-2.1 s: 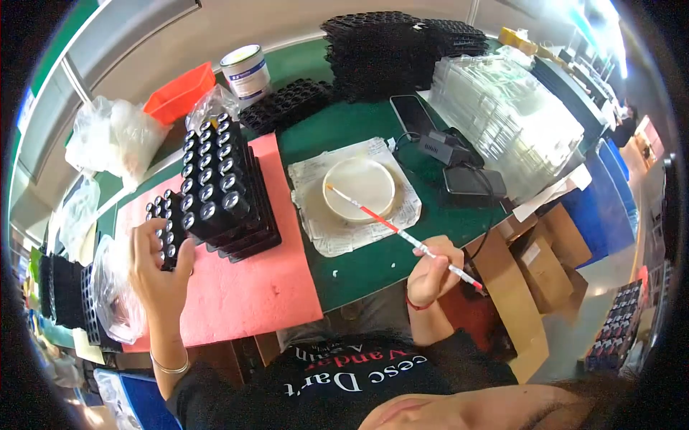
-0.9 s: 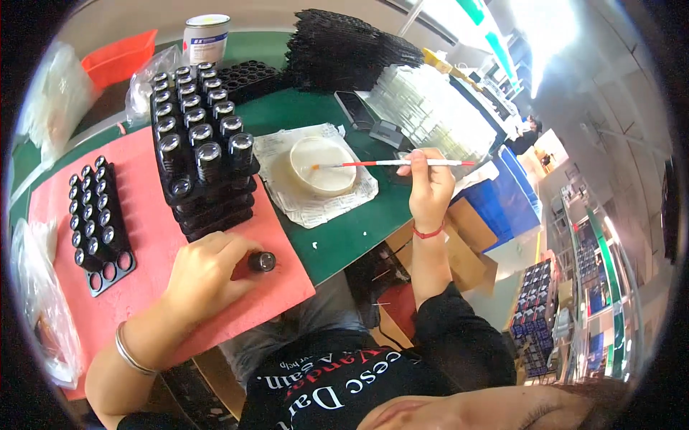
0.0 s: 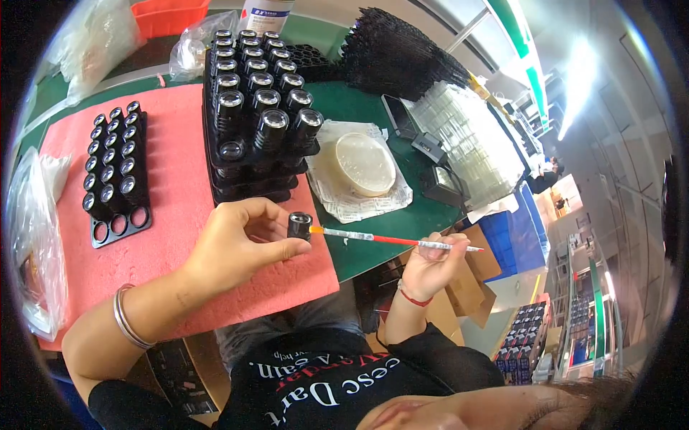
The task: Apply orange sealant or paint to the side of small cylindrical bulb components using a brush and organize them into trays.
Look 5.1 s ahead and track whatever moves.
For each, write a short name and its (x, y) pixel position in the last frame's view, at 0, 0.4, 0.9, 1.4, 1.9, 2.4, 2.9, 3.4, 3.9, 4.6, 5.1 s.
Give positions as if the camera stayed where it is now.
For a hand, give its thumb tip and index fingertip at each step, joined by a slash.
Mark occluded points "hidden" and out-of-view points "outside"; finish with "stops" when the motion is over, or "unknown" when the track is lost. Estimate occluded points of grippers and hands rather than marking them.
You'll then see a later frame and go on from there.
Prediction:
red and white paintbrush: (394, 240) (392, 238) (392, 236) (395, 221) (393, 224) (393, 224) (393, 221) (425, 205) (427, 213) (399, 240) (408, 235)
black cylindrical bulb component: (299, 225) (299, 224) (299, 225) (269, 253) (133, 210) stops
black cylindrical bulb component: (229, 109) (229, 109) (229, 109) (229, 109) (229, 109) (229, 109) (227, 106) (327, 265) (314, 229) (315, 224) (318, 224)
left hand: (303, 248)/(292, 232) (303, 245)/(295, 229) (299, 243)/(301, 224) (258, 260)/(252, 236) (138, 227)/(123, 217) (136, 224)/(116, 217) (219, 127)/(193, 104) (308, 274)/(321, 250) (317, 247)/(310, 236) (318, 240)/(311, 235) (317, 241)/(319, 222)
right hand: (469, 243)/(449, 246) (464, 244)/(444, 246) (462, 244)/(441, 244) (455, 230)/(436, 236) (452, 233)/(434, 236) (448, 231)/(432, 234) (442, 229)/(429, 228) (456, 214)/(441, 210) (475, 241)/(460, 232) (462, 249)/(448, 248) (461, 248)/(447, 248)

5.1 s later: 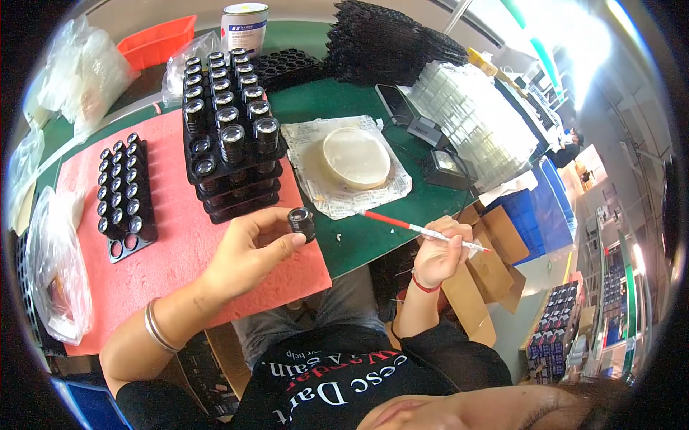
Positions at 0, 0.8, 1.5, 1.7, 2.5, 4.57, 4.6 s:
red and white paintbrush: (405, 225) (394, 234) (407, 196) (406, 195) (409, 194) (403, 226) (403, 226)
black cylindrical bulb component: (301, 223) (298, 223) (134, 225) (118, 241) hidden (121, 236) (121, 236)
black cylindrical bulb component: (233, 143) (233, 143) (233, 143) (233, 143) (233, 143) (312, 216) (312, 216)
left hand: (302, 240)/(306, 221) (304, 241)/(300, 225) (152, 240)/(135, 222) (125, 251)/(113, 244) (152, 213)/(131, 202) (311, 226)/(312, 217) (311, 227)/(312, 216)
right hand: (462, 234)/(449, 235) (466, 240)/(447, 238) (462, 219)/(445, 216) (460, 218)/(442, 214) (459, 218)/(444, 210) (472, 235)/(456, 235) (472, 236)/(456, 235)

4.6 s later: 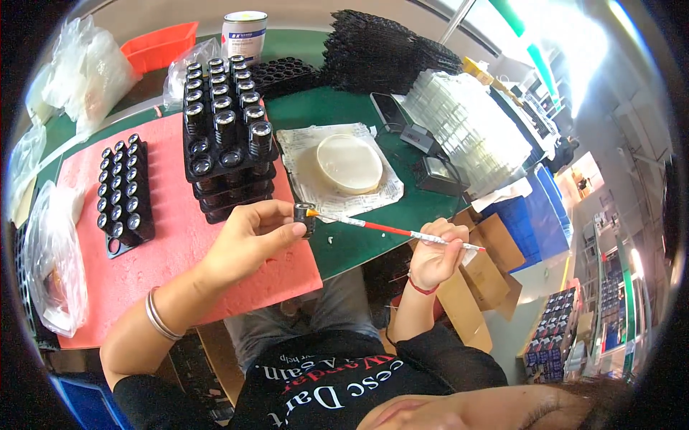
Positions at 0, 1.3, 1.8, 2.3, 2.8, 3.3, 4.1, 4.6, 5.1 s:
red and white paintbrush: (394, 230) (402, 195) stops
black cylindrical bulb component: (305, 218) (104, 239) (106, 239) (106, 239) (106, 239) hidden hidden hidden hidden
black perforated plastic tray: hidden hidden hidden hidden (62, 172) (111, 184) (119, 190) stops
left hand: (303, 228)/(305, 219) (111, 248)/(100, 245) unknown
right hand: (462, 239)/(446, 239) (449, 218)/(434, 213) stops

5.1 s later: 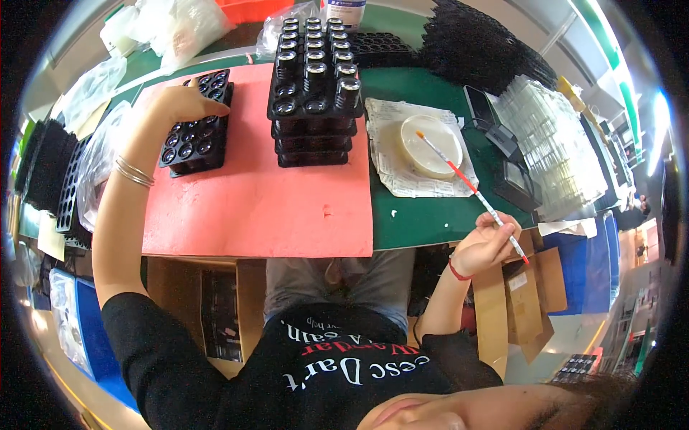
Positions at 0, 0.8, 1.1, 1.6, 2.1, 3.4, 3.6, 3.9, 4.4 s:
red and white paintbrush: (474, 190) (473, 192) (477, 191) (481, 192) (486, 187) (464, 213) (463, 214) (450, 239) (448, 225)
black cylindrical bulb component: (286, 63) (286, 65) (286, 60) (348, 208) (351, 189) (354, 178) stops
left hand: (228, 110)/(191, 74) (280, 81)/(265, 65) (286, 82)/(277, 59) (342, 222)/(340, 200) (347, 205)/(347, 189) (349, 194)/(359, 183) (350, 201)/(360, 188) stops
right hand: (516, 227)/(502, 219) (511, 224)/(499, 215) (516, 221)/(504, 212) (513, 211)/(501, 206) (532, 215)/(517, 208) (515, 243)/(500, 238) (528, 247)/(510, 240) (528, 265)/(507, 255) (519, 252)/(499, 245)

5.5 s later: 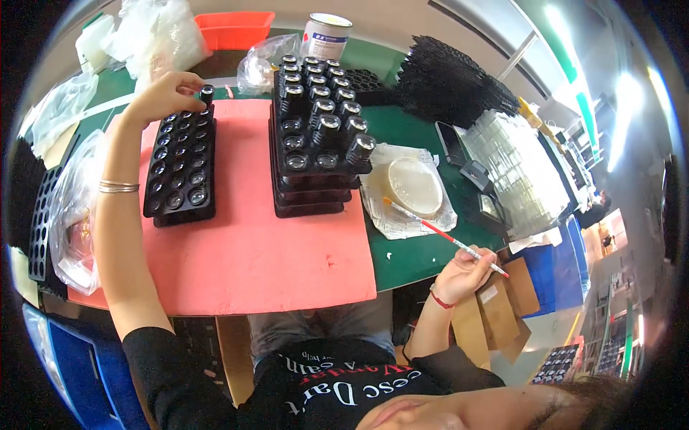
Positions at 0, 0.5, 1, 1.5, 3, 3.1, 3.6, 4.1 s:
red and white paintbrush: (447, 236) (445, 234) (449, 226) (459, 241) (472, 259) (464, 241) (464, 224) (461, 223)
black cylindrical bulb component: (293, 97) (293, 97) (292, 97) (375, 182) (403, 226) (401, 225) (185, 93) (184, 105)
left hand: (200, 108)/(203, 91) (193, 113)/(196, 92) (286, 107)/(266, 85) (347, 194)/(365, 161) (397, 244)/(395, 226) (391, 243)/(389, 219) (185, 102)/(179, 95) (181, 117)/(178, 102)
right hand: (496, 257)/(479, 256) (495, 254)/(479, 257) (494, 255)/(481, 247) (487, 258)/(474, 252) (516, 288)/(500, 278) (512, 283)/(497, 273) (497, 264)/(484, 249) (497, 262)/(485, 247)

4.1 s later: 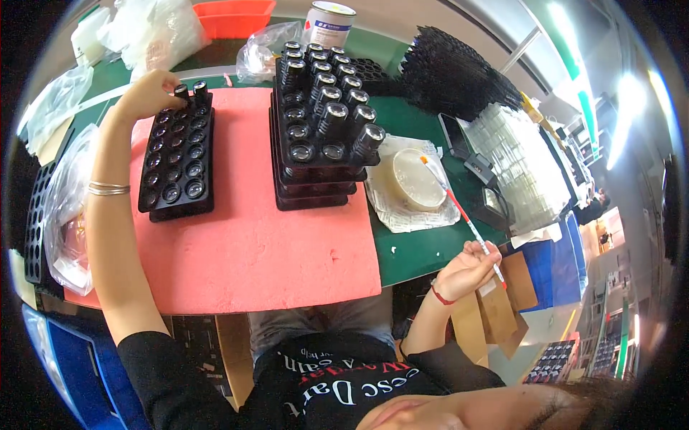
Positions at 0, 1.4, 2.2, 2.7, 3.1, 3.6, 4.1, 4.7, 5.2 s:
red and white paintbrush: (465, 217) (477, 234) (461, 264) (464, 240) (472, 217) (469, 215) (468, 217) (466, 218) (461, 217)
black cylindrical bulb component: (294, 73) (397, 191) (404, 223) (409, 236) (187, 31) (165, 99) (164, 99) (161, 99) hidden
left hand: (178, 107)/(174, 92) (401, 215)/(397, 180) (411, 242)/(397, 226) (408, 250)/(413, 220) (186, 44)/(186, 32) (160, 108)/(157, 99) (158, 110)/(155, 100) (152, 98)/(151, 85) (326, 129)/(304, 101)
right hand: (501, 258)/(489, 242) (501, 269)/(490, 258) (521, 297)/(506, 288) (512, 284)/(500, 273) (496, 257)/(487, 242) (493, 254)/(485, 241) (492, 254)/(484, 239) (491, 252)/(483, 239) (485, 249)/(480, 238)

